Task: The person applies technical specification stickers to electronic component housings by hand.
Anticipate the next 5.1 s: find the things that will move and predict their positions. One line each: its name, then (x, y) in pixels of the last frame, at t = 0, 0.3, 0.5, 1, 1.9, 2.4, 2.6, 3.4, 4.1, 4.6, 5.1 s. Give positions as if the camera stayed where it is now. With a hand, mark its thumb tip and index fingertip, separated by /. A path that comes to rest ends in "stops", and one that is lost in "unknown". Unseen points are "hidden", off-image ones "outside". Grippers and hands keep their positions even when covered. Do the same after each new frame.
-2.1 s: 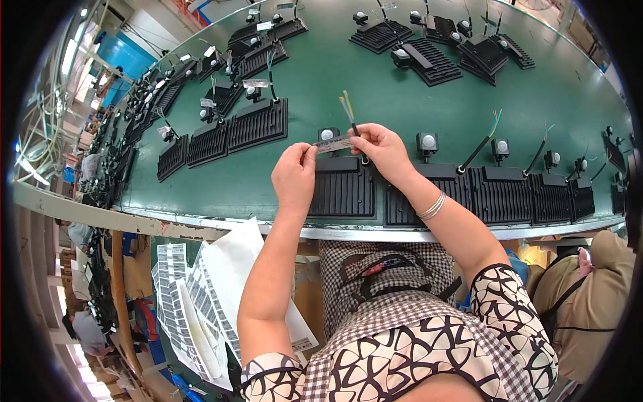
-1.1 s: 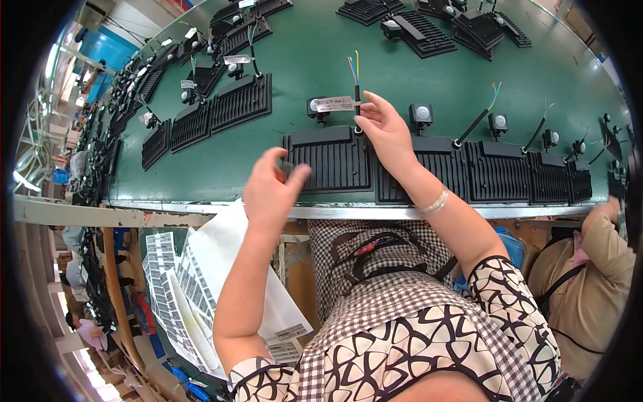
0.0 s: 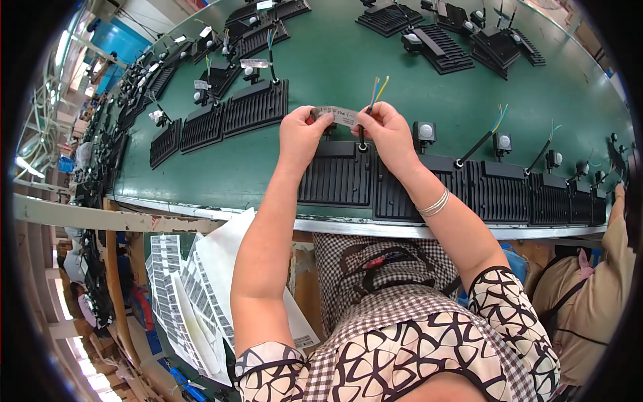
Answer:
black ribbed floodlight housing with sensor: (335, 174) (335, 174) (335, 174) (323, 158) (235, 94) stops
silver specification sticker: (338, 116) (340, 118) (344, 119) (332, 105) (231, 57) stops
silver specification sticker: hidden hidden hidden hidden hidden (250, 360) (248, 359) (244, 357) outside (310, 304) (330, 295)
left hand: (330, 116)/(325, 118) (335, 118)/(323, 125) (339, 155)/(319, 135) (333, 193)/(326, 161) (254, 113)/(240, 115) (218, 328)/(219, 322) (237, 350)/(234, 350) (246, 352)/(240, 355) (193, 384)/(189, 388) (310, 347)/(298, 352) (310, 289)/(295, 292)
right hand: (356, 117)/(359, 117) (359, 127)/(363, 124) (362, 124)/(366, 113) (350, 210)/(345, 174) (354, 227)/(342, 214) (273, 344)/(251, 335) (268, 352)/(241, 343) (259, 353)/(240, 340) (244, 286)/(239, 288) (317, 239)/(285, 252) (337, 240)/(301, 264)

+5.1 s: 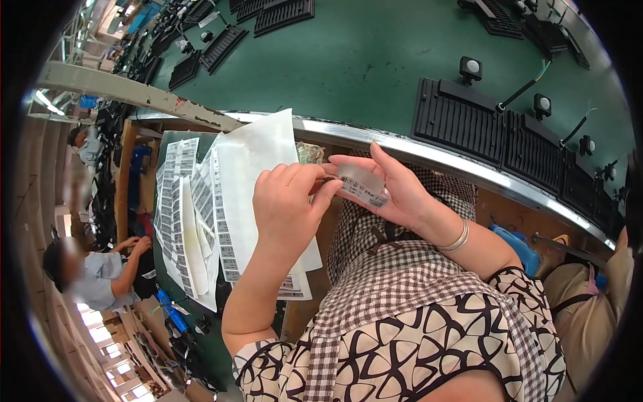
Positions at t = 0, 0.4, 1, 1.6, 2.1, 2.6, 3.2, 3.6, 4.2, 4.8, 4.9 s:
silver specification sticker: (362, 187) (360, 184) (357, 186) (358, 183) (353, 171) (334, 126) (366, 86) (414, 8) (431, 12) (432, 17) (433, 20)
left hand: (336, 184)/(320, 182) (336, 181)/(320, 178) (335, 180)/(319, 178) (334, 176)/(319, 174) (326, 164)/(318, 161) (302, 140)/(302, 140) (332, 92)/(332, 94) (389, 13)/(388, 19) (405, 10)/(400, 14) (405, 16)/(400, 17) (408, 18)/(402, 19)
right hand: (376, 140)/(330, 159) (377, 144)/(334, 160) (374, 146)/(330, 164) (372, 146)/(329, 165) (378, 140)/(334, 154) (477, 106)/(471, 95) (459, 28)/(447, 33) (461, 27)/(453, 26) (455, 27)/(452, 30) stops

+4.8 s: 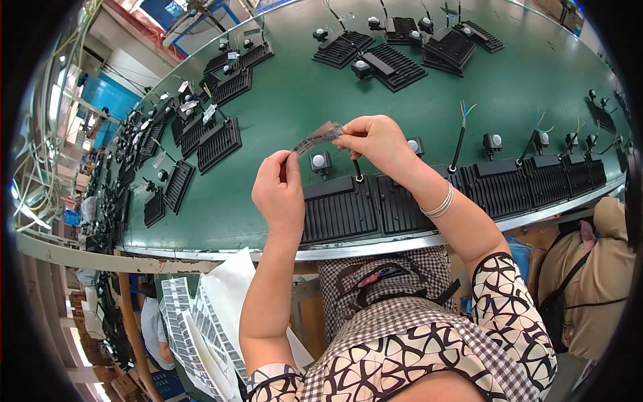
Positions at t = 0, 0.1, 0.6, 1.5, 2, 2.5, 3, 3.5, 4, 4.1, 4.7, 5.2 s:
black ribbed floodlight housing with sensor: (338, 209) (338, 209) (338, 209) (338, 209) (348, 197) (239, 180) (227, 185) stops
silver specification sticker: (318, 137) (320, 139) (343, 154) (342, 150) (342, 143) (275, 142) (221, 145) stops
white sticker backing sheet: (233, 299) (233, 299) (233, 299) (233, 299) (233, 299) (233, 299) (251, 324) (251, 356) outside outside outside outside
left hand: (293, 155)/(290, 157) (296, 155)/(293, 157) (322, 163)/(317, 163) (274, 162)/(274, 168) (337, 236)/(320, 217) (260, 207)/(241, 204) (253, 349)/(243, 343) (257, 379)/(254, 379) outside outside outside outside/(309, 400)
right hand: (337, 140)/(340, 140) (339, 143)/(340, 140) (356, 166)/(355, 145) (356, 153)/(356, 156) (355, 145)/(354, 144) (301, 168)/(298, 161) (310, 254)/(305, 250) (316, 261)/(307, 253) (320, 245)/(303, 237) (322, 242)/(305, 233) (323, 253)/(304, 245) (310, 275)/(295, 266)

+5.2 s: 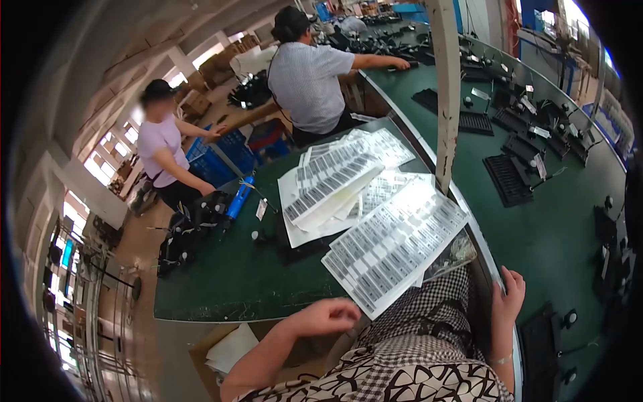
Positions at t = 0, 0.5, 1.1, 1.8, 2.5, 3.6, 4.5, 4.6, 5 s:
full sheet of silver stickers: (399, 244) (399, 244) (399, 244) (399, 244) (399, 244) (399, 244) (404, 253) (405, 255) (391, 255)
left hand: (349, 327)/(355, 321) (405, 249)/(402, 241) (409, 242)/(404, 230) (412, 245)/(405, 227) (412, 245)/(405, 228) (401, 229)/(397, 214) (393, 235)/(396, 222) (393, 240)/(396, 228) (392, 202)/(392, 201)
right hand: (492, 286)/(499, 271) outside/(484, 382) (490, 333)/(447, 283) outside/(418, 382) outside/(415, 393) (404, 360)/(381, 320) (387, 284)/(400, 266) (394, 272)/(406, 263) (393, 231)/(405, 208)

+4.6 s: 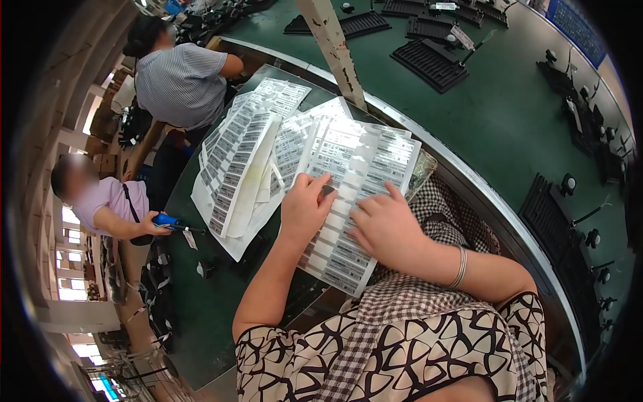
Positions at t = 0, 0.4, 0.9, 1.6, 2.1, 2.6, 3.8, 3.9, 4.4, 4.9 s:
silver specification sticker: hidden hidden hidden (338, 135) (347, 132) (426, 69) (466, 221) stops
full sheet of silver stickers: (355, 201) (339, 209) (345, 195) stops
left hand: (331, 193)/(326, 179) (305, 153)/(305, 152) (318, 129)/(313, 129) (321, 126)/(313, 127) (332, 126)/(320, 127) (374, 39)/(346, 35) (455, 206)/(448, 199) stops
right hand: (352, 232)/(359, 214) (325, 184)/(324, 151) (328, 188)/(324, 158) (328, 189)/(324, 158) (325, 193)/(323, 164) (332, 179)/(333, 164) (485, 190)/(449, 184) (484, 192)/(449, 185) (480, 194)/(445, 189) (481, 191)/(445, 189)

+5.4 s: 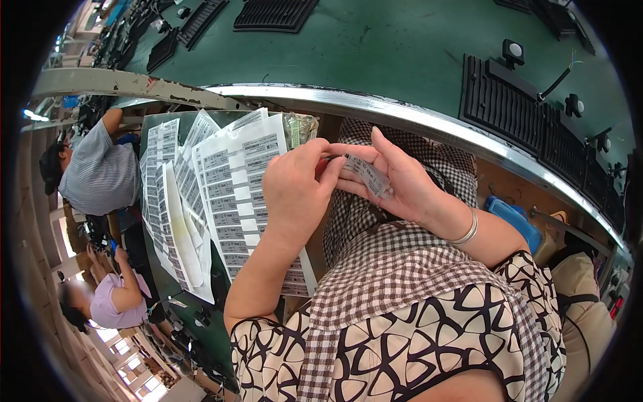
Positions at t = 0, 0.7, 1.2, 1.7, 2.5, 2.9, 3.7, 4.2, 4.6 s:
black ribbed floodlight housing with sensor: (499, 98) (503, 105) (403, 63) stops
silver specification sticker: (368, 176) (346, 105) (351, 52) (360, 36) outside outside outside outside outside
left hand: (339, 161)/(330, 154) (306, 115)/(306, 118) (312, 58)/(311, 63) (320, 42)/(319, 47) outside outside outside outside outside
right hand: (375, 126)/(327, 149) (492, 99)/(513, 73) (461, 18)/(457, 20) outside outside outside outside outside outside

